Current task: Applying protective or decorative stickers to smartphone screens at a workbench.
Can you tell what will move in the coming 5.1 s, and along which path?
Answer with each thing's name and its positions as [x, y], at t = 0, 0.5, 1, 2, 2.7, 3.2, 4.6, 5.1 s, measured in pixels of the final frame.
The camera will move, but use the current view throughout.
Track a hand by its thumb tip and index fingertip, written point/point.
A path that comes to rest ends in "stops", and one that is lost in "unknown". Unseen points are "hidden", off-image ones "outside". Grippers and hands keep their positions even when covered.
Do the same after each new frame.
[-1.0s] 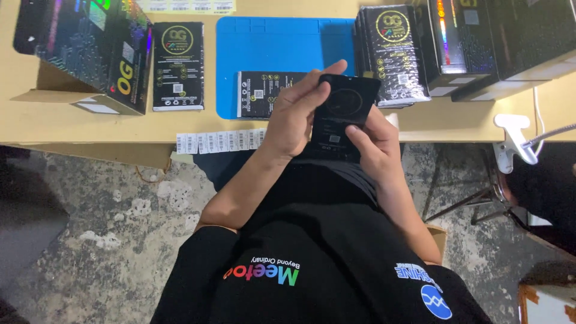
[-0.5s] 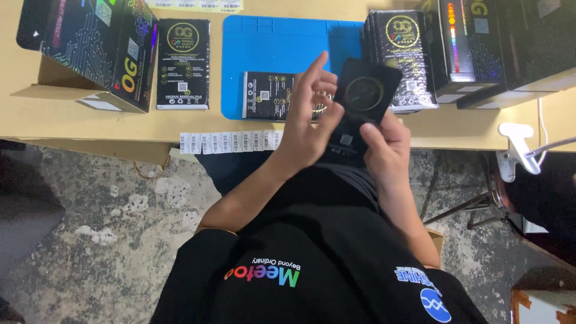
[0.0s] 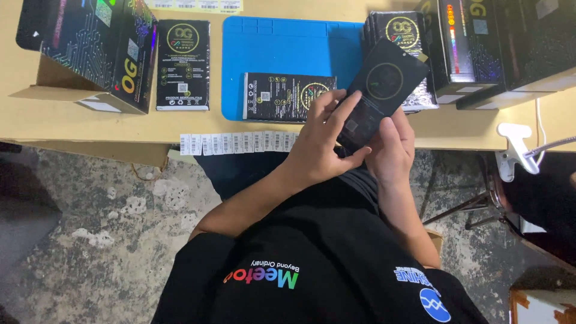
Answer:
smartphone screen with orange flex cable: [378, 95] [343, 78] [215, 62] [344, 88] [385, 128] [374, 127] [327, 88] [331, 88]
small white barcode sticker: hidden hidden [298, 142] [369, 145] [377, 137] [363, 131] [314, 93] [316, 95]
left hand: [372, 147]/[361, 92] [332, 123]/[339, 78] [248, 111]/[198, 62] [314, 149]/[314, 89] [343, 170]/[371, 124] [345, 170]/[364, 127] [301, 140]/[317, 86] [321, 143]/[314, 90]
right hand: [388, 116]/[381, 93] [348, 156]/[377, 98] [325, 161]/[299, 152] [365, 168]/[380, 162] [364, 131]/[390, 157] [377, 124]/[431, 124] [347, 197]/[335, 181] [347, 186]/[336, 167]

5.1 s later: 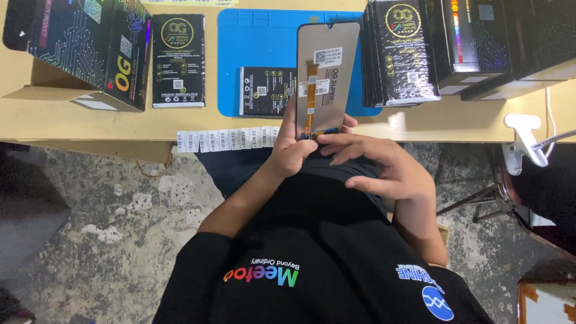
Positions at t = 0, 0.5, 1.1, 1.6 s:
smartphone screen with orange flex cable: [326, 81] [366, 76] [435, 91] [438, 94]
black OG bubble pouch: [277, 92] [277, 92] [277, 92] [287, 108]
left hand: [318, 138]/[310, 83] [327, 120]/[347, 77] [316, 149]/[326, 80] [304, 136]/[299, 76]
right hand: [343, 182]/[332, 163] [354, 143]/[376, 93] [420, 120]/[420, 98] [426, 123]/[429, 104]

